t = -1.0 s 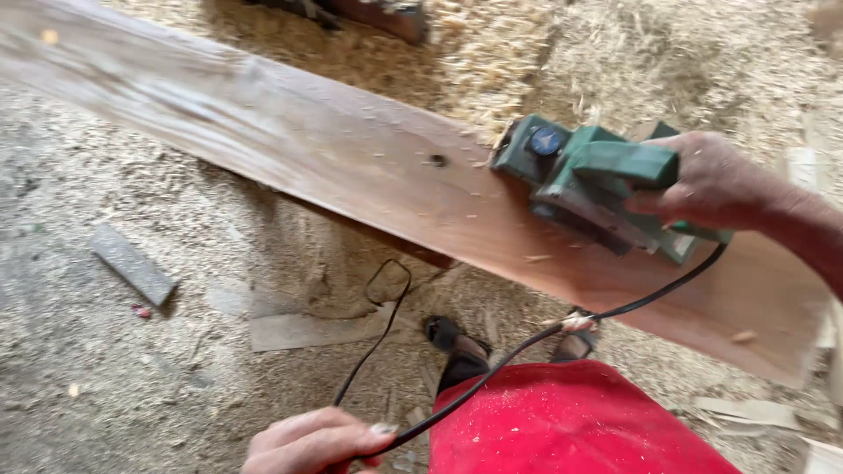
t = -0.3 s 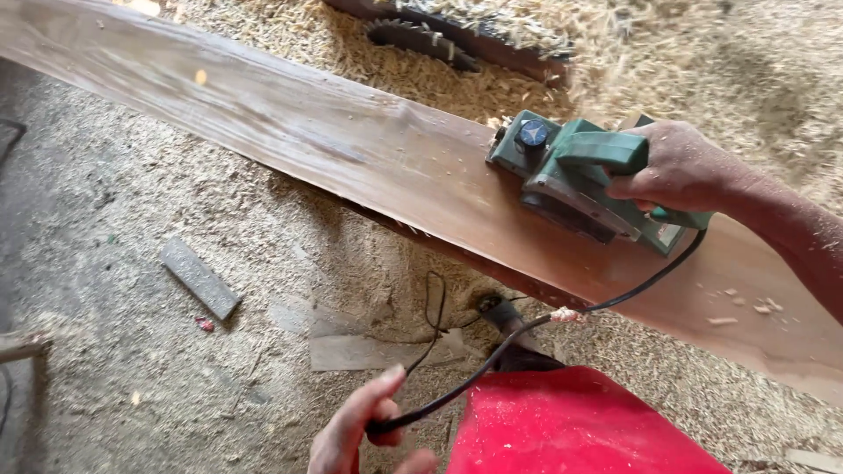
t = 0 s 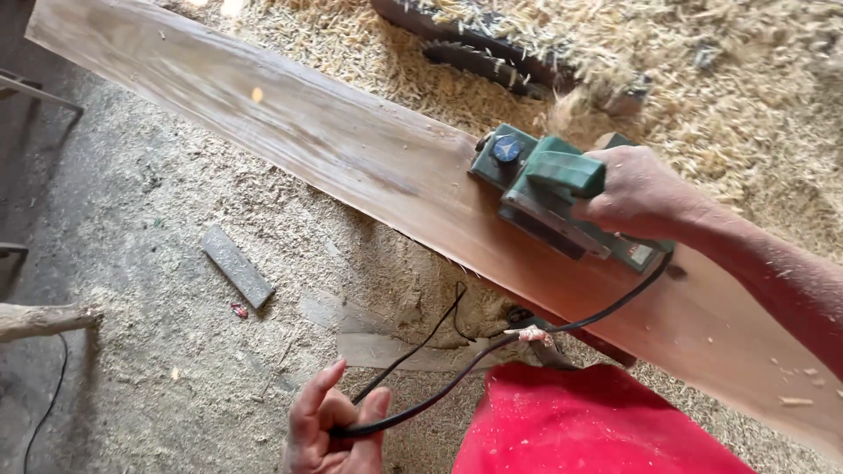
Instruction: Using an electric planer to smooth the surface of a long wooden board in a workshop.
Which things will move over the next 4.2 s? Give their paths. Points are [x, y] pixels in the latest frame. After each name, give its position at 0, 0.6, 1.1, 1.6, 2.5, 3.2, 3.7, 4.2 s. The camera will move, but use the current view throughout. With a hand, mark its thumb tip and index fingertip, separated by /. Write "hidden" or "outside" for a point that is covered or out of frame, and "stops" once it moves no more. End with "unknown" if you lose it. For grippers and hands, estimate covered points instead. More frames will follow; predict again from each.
green electric planer: [560, 198] [405, 134] [326, 92] [232, 55] outside outside [359, 282] outside
black power cord: [481, 355] [372, 294] [222, 147] [225, 137] [196, 82] [236, 112] [339, 249] [428, 367]
left hand: [382, 394]/[336, 366] [269, 341]/[222, 326] [158, 129]/[127, 113] [140, 88]/[166, 102] [157, 95]/[171, 110] [136, 83]/[155, 96] unknown
right hand: [581, 212]/[587, 207] [422, 142]/[431, 138] [341, 107]/[344, 95] [244, 66]/[249, 55] outside outside [387, 300]/[416, 292] outside

